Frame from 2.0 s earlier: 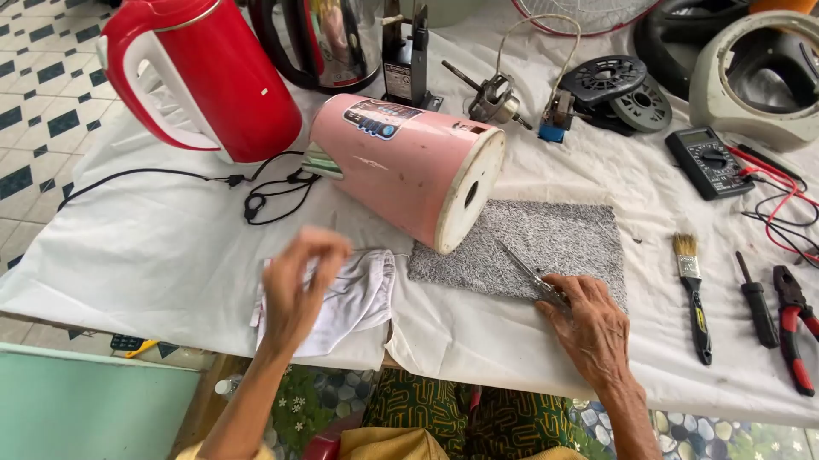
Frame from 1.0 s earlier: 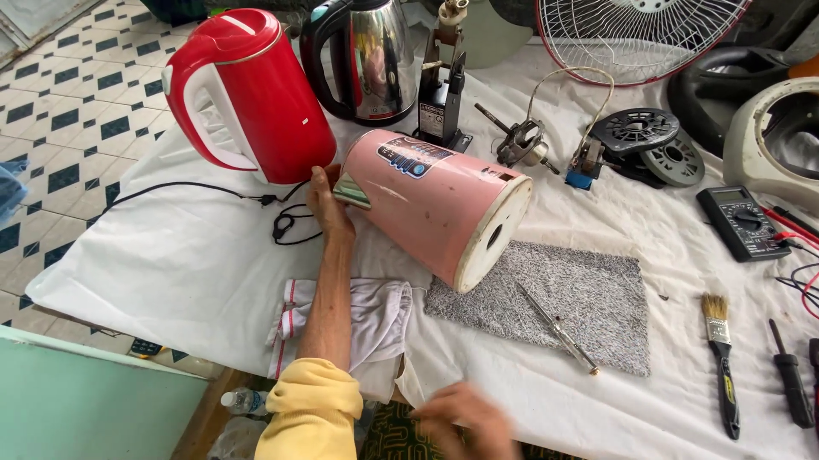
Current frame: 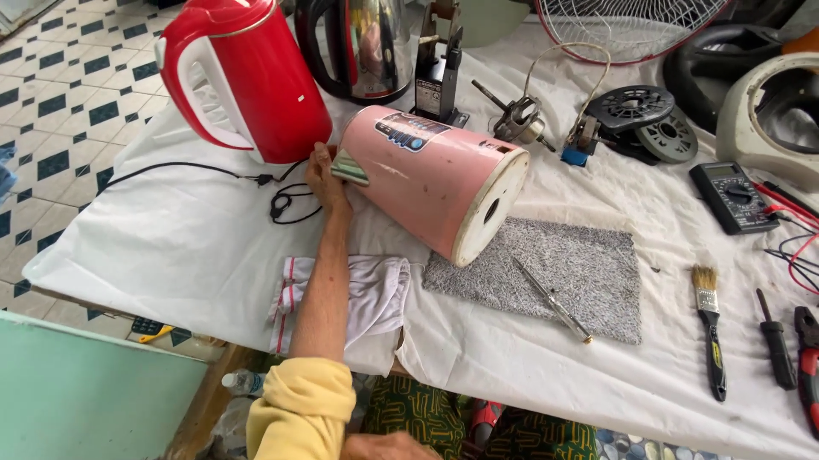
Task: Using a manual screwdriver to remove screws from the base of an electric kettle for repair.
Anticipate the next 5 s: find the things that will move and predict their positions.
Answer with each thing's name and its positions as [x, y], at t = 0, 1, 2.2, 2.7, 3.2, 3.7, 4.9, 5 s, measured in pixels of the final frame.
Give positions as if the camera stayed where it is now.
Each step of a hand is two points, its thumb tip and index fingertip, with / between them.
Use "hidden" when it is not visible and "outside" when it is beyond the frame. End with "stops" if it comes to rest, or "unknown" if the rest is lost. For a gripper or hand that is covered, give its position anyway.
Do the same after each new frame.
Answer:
thin silver screwdriver: [553, 302] [553, 302] [553, 302] [553, 302] [546, 309] [548, 233] stops
left hand: [317, 140]/[337, 156] [326, 139]/[343, 148] [352, 149]/[354, 137] [357, 143]/[359, 137] [353, 142]/[356, 136] [351, 144]/[355, 136] [343, 146]/[351, 137] [342, 146]/[349, 136]
right hand: outside [520, 192]/[523, 185] [654, 261]/[666, 243] [549, 303]/[565, 287] [554, 313]/[556, 309] [556, 243]/[560, 229] [552, 239]/[563, 217] [551, 234]/[558, 220]

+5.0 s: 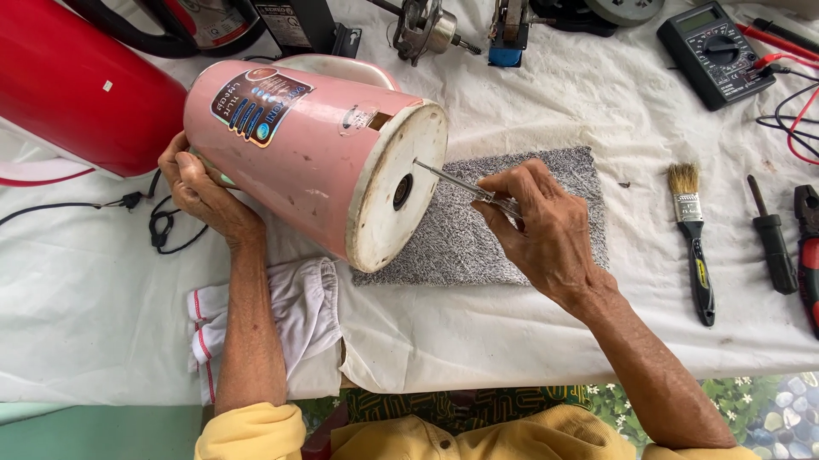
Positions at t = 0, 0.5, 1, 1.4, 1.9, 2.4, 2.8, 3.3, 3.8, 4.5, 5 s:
left hand: [176, 160]/[188, 137] [170, 152]/[191, 128] [369, 97]/[358, 104] [383, 87]/[353, 99] [385, 84]/[353, 95] [388, 80]/[354, 97] [386, 79]/[358, 96] [384, 79]/[357, 97] [383, 77]/[355, 96] [383, 78]/[357, 97] [379, 76]/[364, 97]
right hand: [478, 200]/[481, 184] [475, 200]/[485, 170] [481, 198]/[483, 188] [482, 191]/[479, 187] [481, 191]/[489, 187] [480, 190]/[488, 194] [475, 194]/[482, 190] [478, 195]/[486, 186] [472, 204]/[482, 184] [476, 198]/[480, 185] [489, 180]/[486, 181]

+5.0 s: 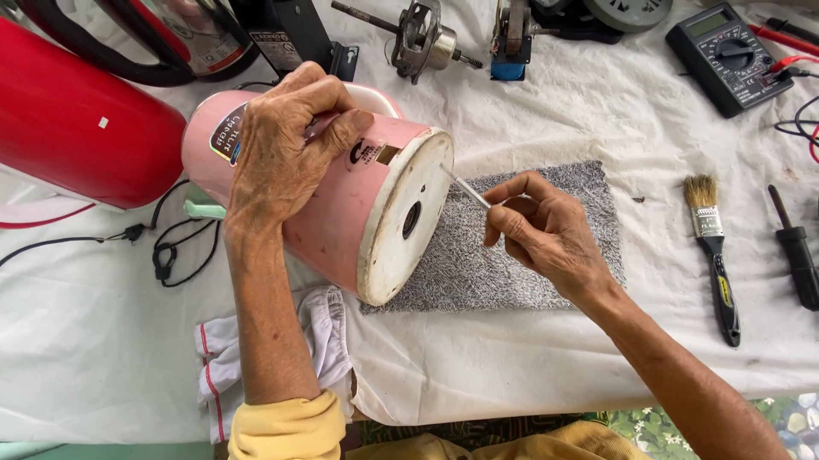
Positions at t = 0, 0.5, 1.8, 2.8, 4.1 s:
pink electric kettle: [320, 192] [317, 201] [306, 203] stops
thin silver screwdriver: [486, 206] [482, 179] [486, 190] stops
left hand: [372, 112]/[357, 133] [369, 114]/[354, 134] [358, 126]/[337, 151] [356, 128]/[344, 148] [359, 128]/[345, 153]
right hand: [490, 210]/[487, 209] [476, 186]/[477, 178] [481, 200]/[477, 183] [482, 201]/[479, 184] [481, 206]/[480, 190]

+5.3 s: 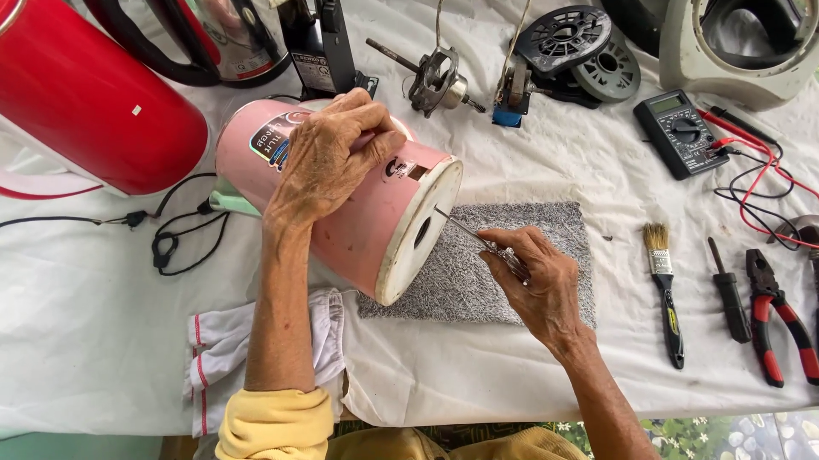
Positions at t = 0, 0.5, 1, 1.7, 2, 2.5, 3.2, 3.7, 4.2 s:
left hand: [395, 131]/[380, 149] [394, 132]/[373, 151] [398, 141]/[395, 148] [400, 144]/[397, 143] [402, 136]/[385, 150] [399, 131]/[385, 149] [395, 133]/[383, 151] [397, 133]/[383, 150] [398, 135]/[378, 155]

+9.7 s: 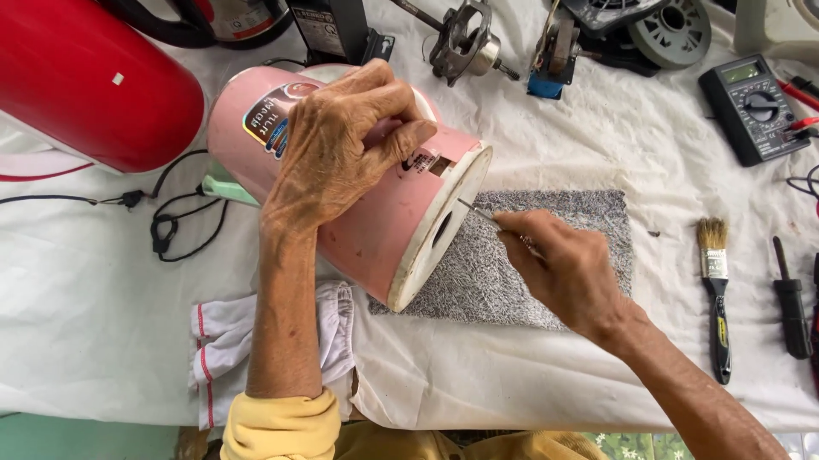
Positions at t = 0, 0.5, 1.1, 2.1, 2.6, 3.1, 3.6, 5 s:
pink electric kettle: [352, 181] [351, 188] [375, 188] [378, 188] [382, 185] [383, 187] [381, 186] [358, 186]
left hand: [429, 119]/[398, 136] [437, 126]/[406, 139] [465, 184]/[473, 143] [462, 182]/[476, 143] [465, 179]/[475, 138] [466, 182]/[471, 148] [471, 176]/[473, 147] [472, 187]/[462, 156]
right hand: [504, 237]/[499, 223] [515, 259]/[493, 221] [526, 237]/[510, 215] [524, 235]/[505, 217] [516, 245]/[508, 218] [506, 242]/[508, 223] [509, 239]/[513, 224] [513, 229]/[512, 220]

